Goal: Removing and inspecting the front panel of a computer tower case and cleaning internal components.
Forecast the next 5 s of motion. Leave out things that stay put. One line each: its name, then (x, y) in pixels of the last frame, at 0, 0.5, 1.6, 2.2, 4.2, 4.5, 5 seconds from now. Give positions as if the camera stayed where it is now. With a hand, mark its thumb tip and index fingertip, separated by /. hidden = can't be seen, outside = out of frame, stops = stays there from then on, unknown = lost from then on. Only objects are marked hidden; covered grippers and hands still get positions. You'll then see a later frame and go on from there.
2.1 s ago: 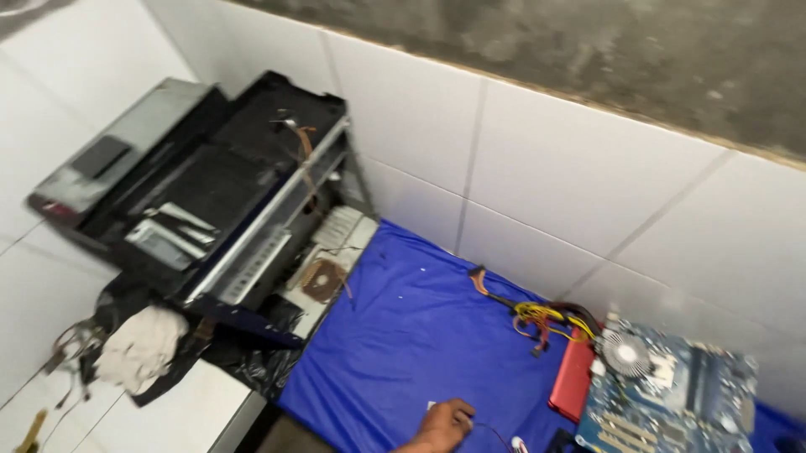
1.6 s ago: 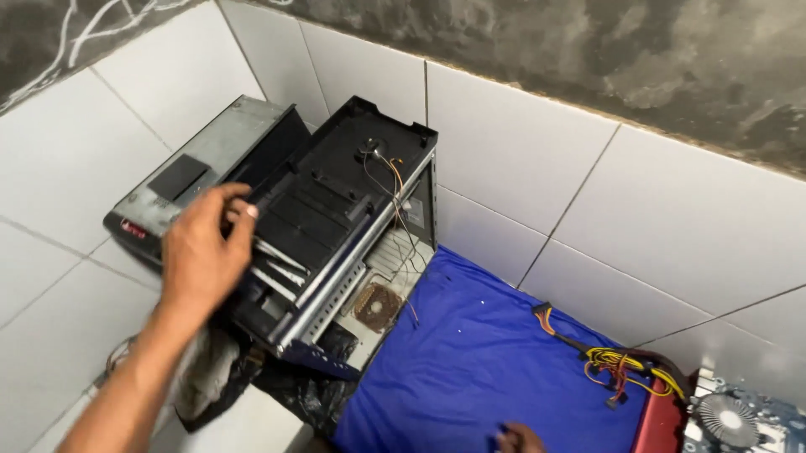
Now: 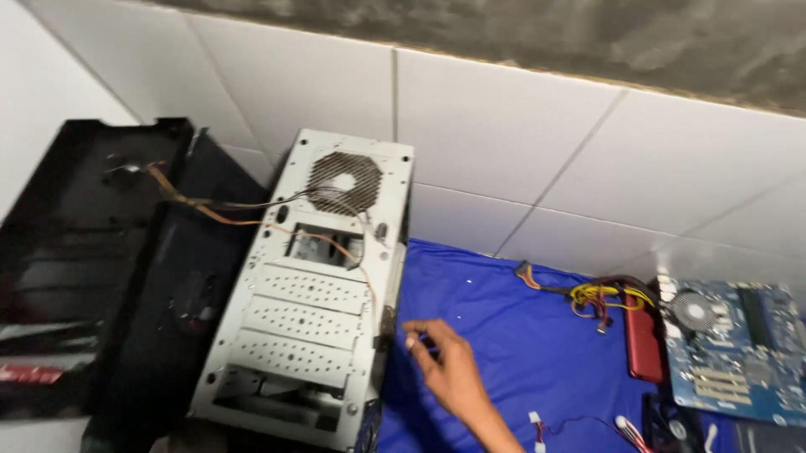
gray metal computer chassis: (309, 296) (347, 289) (303, 300) (293, 291) hidden (419, 355) (408, 357)
black plastic front panel: (82, 264) (87, 259) (190, 171) stops
left hand: (42, 267)/(50, 297) (2, 270)/outside (259, 252)/(248, 273) (224, 240)/(220, 263) unknown
right hand: (410, 340)/(404, 329) (327, 246)/(348, 204) (399, 345)/(401, 343) (390, 352)/(391, 350) (584, 403)/(578, 413) (542, 435)/(548, 419) (600, 402)/(622, 379)

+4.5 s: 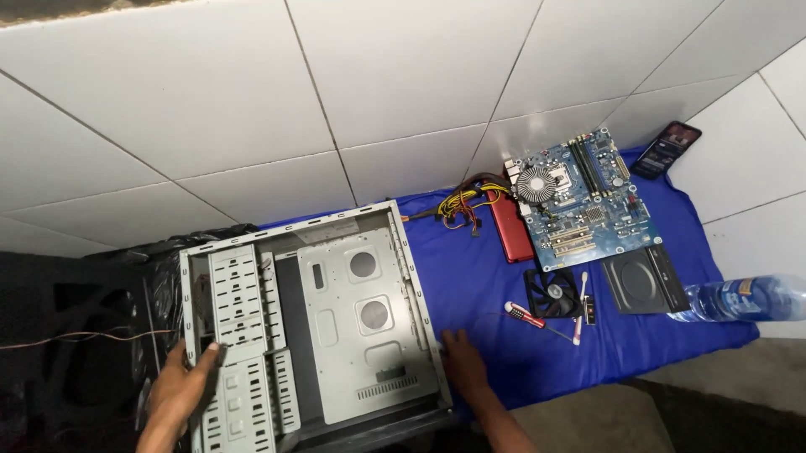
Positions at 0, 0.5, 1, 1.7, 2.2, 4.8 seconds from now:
gray metal computer chassis: (315, 333) (317, 341) (347, 345) (378, 322) (373, 304) (320, 402)
pink and white toothbrush: (581, 308) (581, 308) (581, 308) (581, 308) (581, 308) (534, 276)
left hand: (214, 342)/(180, 339) (221, 361)/(190, 356) (228, 372)/(217, 366) (271, 354)/(265, 344) (279, 333)/(266, 321) outside
right hand: (442, 355)/(444, 337) (464, 310)/(477, 280) (462, 317)/(465, 297) (489, 312)/(493, 282) (485, 291)/(490, 265) (506, 302)/(509, 295)

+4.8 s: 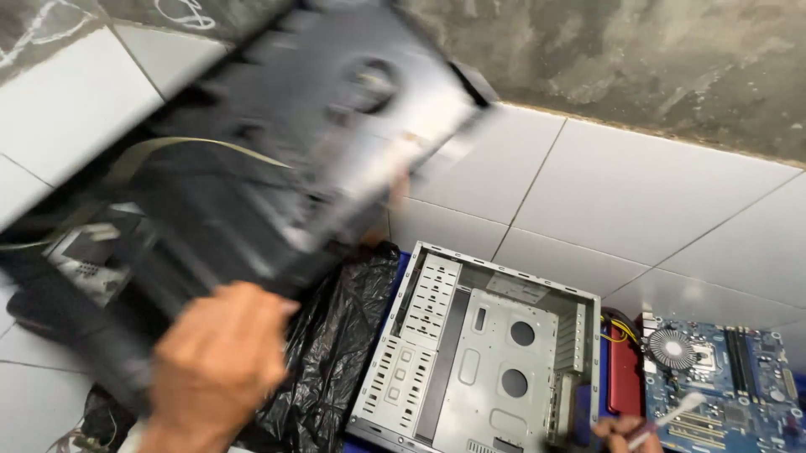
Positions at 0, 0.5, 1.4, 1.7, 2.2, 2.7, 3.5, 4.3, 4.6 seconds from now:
black plastic front panel: (252, 189) (590, 340) (575, 346) (628, 332) (603, 343) (668, 346) (671, 326) (531, 332) (536, 357)
pink and white toothbrush: (661, 422) outside (692, 447) outside outside outside outside (665, 437) outside
black drive bay cover: hidden hidden hidden hidden hidden hidden hidden (536, 433) (532, 450)
left hand: (288, 301)/(265, 339) (518, 445)/(546, 450) (645, 367)/(604, 350) (626, 362)/(613, 344) (661, 431)/(633, 328) (580, 410)/(575, 417) (620, 437)/(635, 365) (485, 340)/(490, 329) (491, 362)/(496, 347)
right hand: (611, 433)/(617, 429) (692, 421)/(671, 397) (593, 407)/(583, 386) (597, 442)/(600, 440) (729, 413)/(718, 418) (804, 404)/(803, 416) (786, 385)/outside (607, 449)/(588, 437) outside/(573, 446)

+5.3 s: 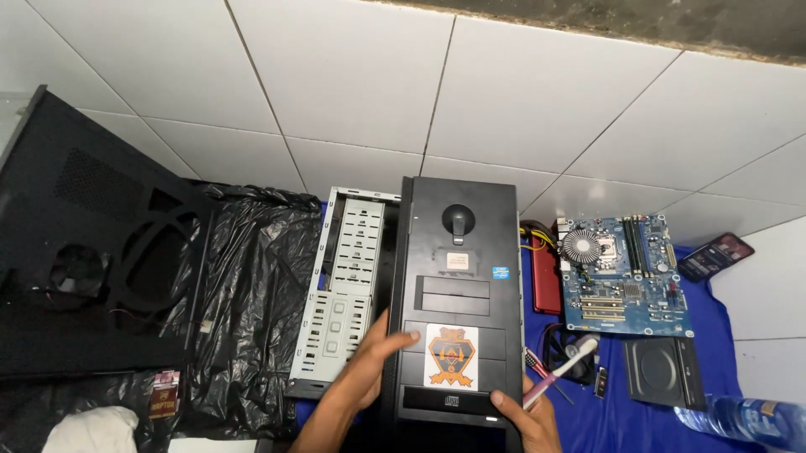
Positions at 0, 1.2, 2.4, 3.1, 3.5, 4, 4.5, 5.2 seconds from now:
black plastic front panel: (456, 308) (452, 297) (449, 300) (450, 309) (446, 313) (433, 312) (396, 292) (370, 286)
pink and white toothbrush: (559, 371) (562, 380) (534, 365) (456, 436) (461, 443) (451, 400) (457, 393) (434, 336)
black drive bay cover: (450, 401) (454, 405) (451, 394) (442, 396) (438, 397) (437, 409) (417, 389) hidden
left hand: (419, 336)/(389, 307) (416, 394)/(419, 351) (423, 423)/(422, 347) (418, 428)/(429, 354) (420, 422)/(422, 357) (413, 417)/(413, 359) (389, 387)/(382, 336) (386, 383)/(373, 340)
right hand: (494, 395)/(491, 360) (492, 423)/(500, 385) (497, 392)/(519, 366) (461, 399)/(450, 406) (455, 411)/(442, 412) (461, 409)/(458, 386) (458, 394)/(445, 381) (417, 342)/(406, 326)

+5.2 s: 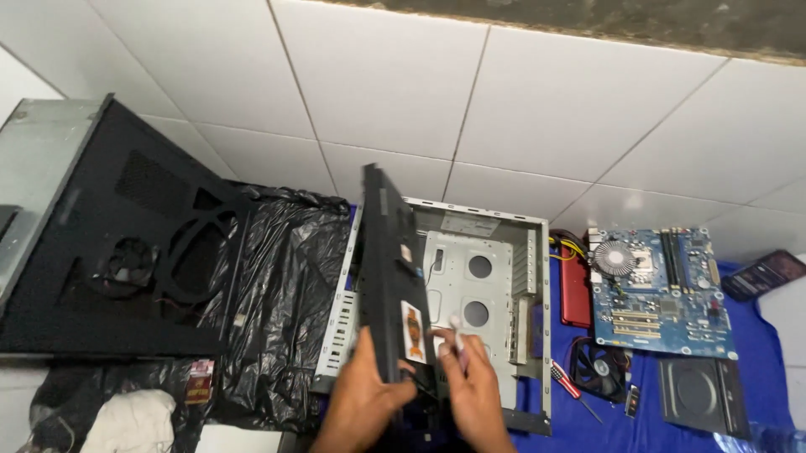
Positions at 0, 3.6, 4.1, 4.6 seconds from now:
black plastic front panel: (397, 289) (501, 300) (457, 322) (467, 314)
pink and white toothbrush: (458, 342) hidden (546, 330) (512, 322)
left hand: (410, 385)/(399, 343) (471, 391)/(485, 328) unknown

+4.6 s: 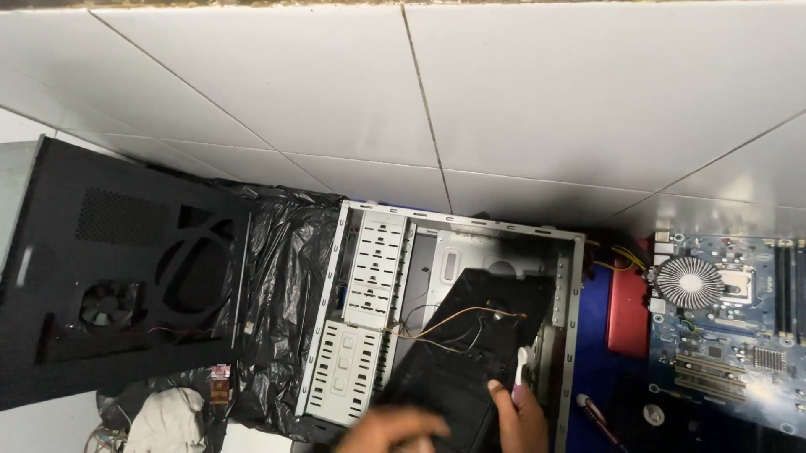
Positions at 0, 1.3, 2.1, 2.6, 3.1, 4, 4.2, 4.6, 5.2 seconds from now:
black plastic front panel: (463, 359) (458, 349) (457, 341) (446, 350) (320, 360) (298, 361) stops
pink and white toothbrush: (519, 375) (499, 363) (501, 365) (537, 407) (455, 372) (381, 452) (406, 419) (404, 445) (328, 420)
black drive bay cover: hidden hidden hidden hidden (442, 390) (305, 447) (304, 414) (314, 421) (321, 406)
left hand: (420, 407)/(430, 392) (370, 334)/(380, 330) (398, 331)/(399, 330) (369, 366)/(363, 318) (276, 373)/(260, 340) (277, 431)/(291, 403) (258, 419)/(267, 390) (270, 419)/(280, 396) (286, 408)/(291, 379)
right hand: (493, 384)/(498, 388) (482, 372)/(492, 392) (482, 367)/(490, 380) (489, 428)/(498, 404) (444, 382)/(443, 371) (331, 440)/(328, 426) (360, 416)/(363, 385) (356, 423)/outside (349, 424)/(347, 391)

